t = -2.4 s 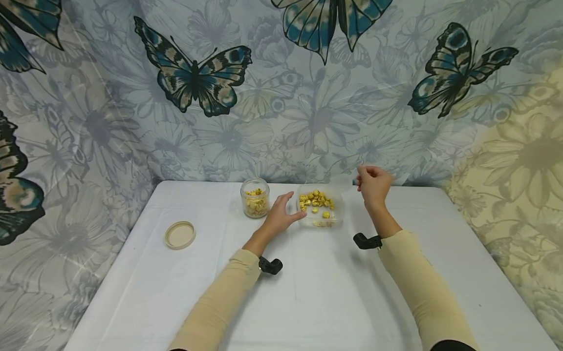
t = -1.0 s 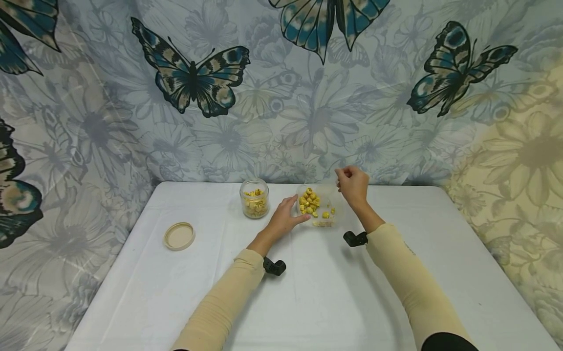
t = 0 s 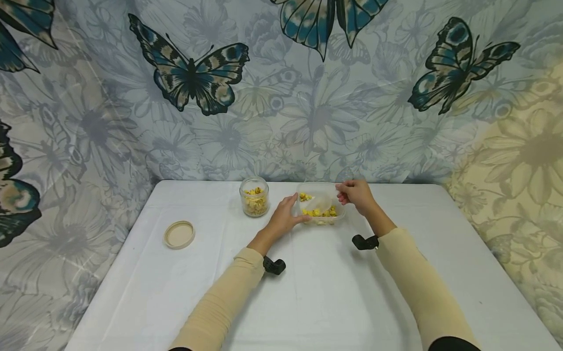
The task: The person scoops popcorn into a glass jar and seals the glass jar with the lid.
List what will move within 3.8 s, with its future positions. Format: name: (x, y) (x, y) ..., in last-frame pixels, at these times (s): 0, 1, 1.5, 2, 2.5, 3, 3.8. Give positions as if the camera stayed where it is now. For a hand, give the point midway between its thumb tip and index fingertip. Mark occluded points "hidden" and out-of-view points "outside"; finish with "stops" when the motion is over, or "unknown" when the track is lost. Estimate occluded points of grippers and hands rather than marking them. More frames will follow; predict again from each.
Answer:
right hand: (344, 188) (349, 189) (355, 189) (361, 189) stops

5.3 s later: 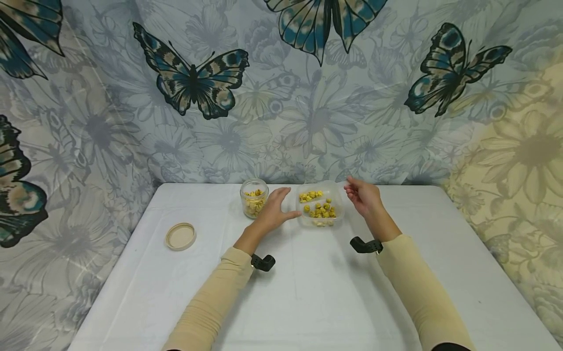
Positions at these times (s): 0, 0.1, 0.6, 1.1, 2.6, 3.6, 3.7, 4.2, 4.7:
clear plastic scoop: (320, 193) (320, 192) (316, 187) (309, 184) (283, 179) (277, 176) (277, 176) (276, 175) (273, 175)
left hand: (303, 201) (302, 199) (299, 194) (293, 190) (261, 188) stops
right hand: (355, 178) (355, 177) (352, 173) (344, 170) (316, 166) (304, 157) (303, 156) (301, 155) (294, 155)

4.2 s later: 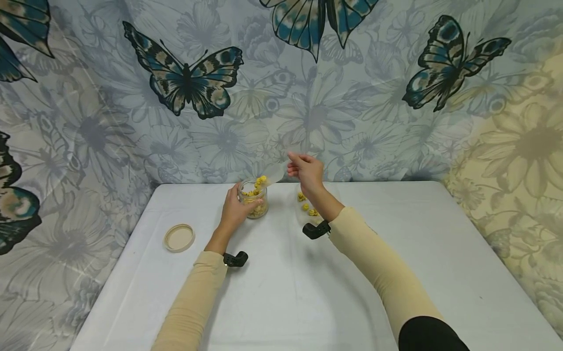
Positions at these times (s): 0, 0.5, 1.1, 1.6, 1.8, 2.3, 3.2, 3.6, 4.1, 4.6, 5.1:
clear plastic scoop: (274, 175) (270, 175) (272, 174) (274, 173) (275, 173) (280, 174) (306, 181) (318, 187) (323, 199) (322, 206) (320, 206)
right hand: (298, 154) (291, 153) (295, 152) (298, 153) (300, 153) (310, 156) (338, 165) (351, 171) (357, 183) (355, 191) (355, 196)

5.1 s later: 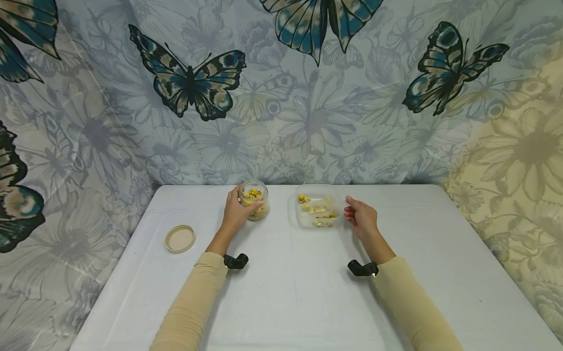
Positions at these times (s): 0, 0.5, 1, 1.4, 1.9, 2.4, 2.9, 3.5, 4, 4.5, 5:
right hand: (356, 199) (362, 199) (368, 187) (336, 181) (296, 189) (282, 194) (274, 197) (267, 197) (264, 196) stops

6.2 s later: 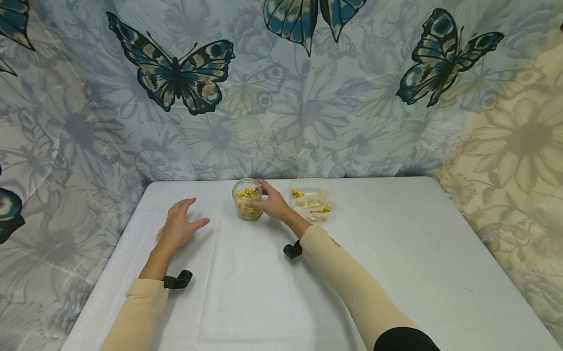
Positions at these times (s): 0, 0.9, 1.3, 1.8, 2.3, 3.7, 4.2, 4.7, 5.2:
round beige jar lid: (161, 235) (177, 233) (176, 233) (175, 234) (178, 232) (211, 202) (221, 197) (221, 194) (219, 186)
left hand: (207, 209) (185, 230) (181, 234) (180, 236) (183, 234) (218, 201) (228, 196) (229, 192) (230, 183)

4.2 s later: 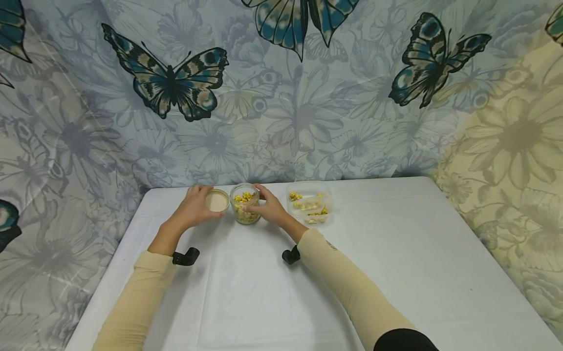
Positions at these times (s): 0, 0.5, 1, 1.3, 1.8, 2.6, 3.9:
round beige jar lid: (216, 201) (216, 198) (216, 191) (221, 186) (231, 185) (246, 190) (248, 190)
left hand: (225, 200) (226, 197) (227, 187) (229, 185) (241, 183) (257, 189) (257, 190)

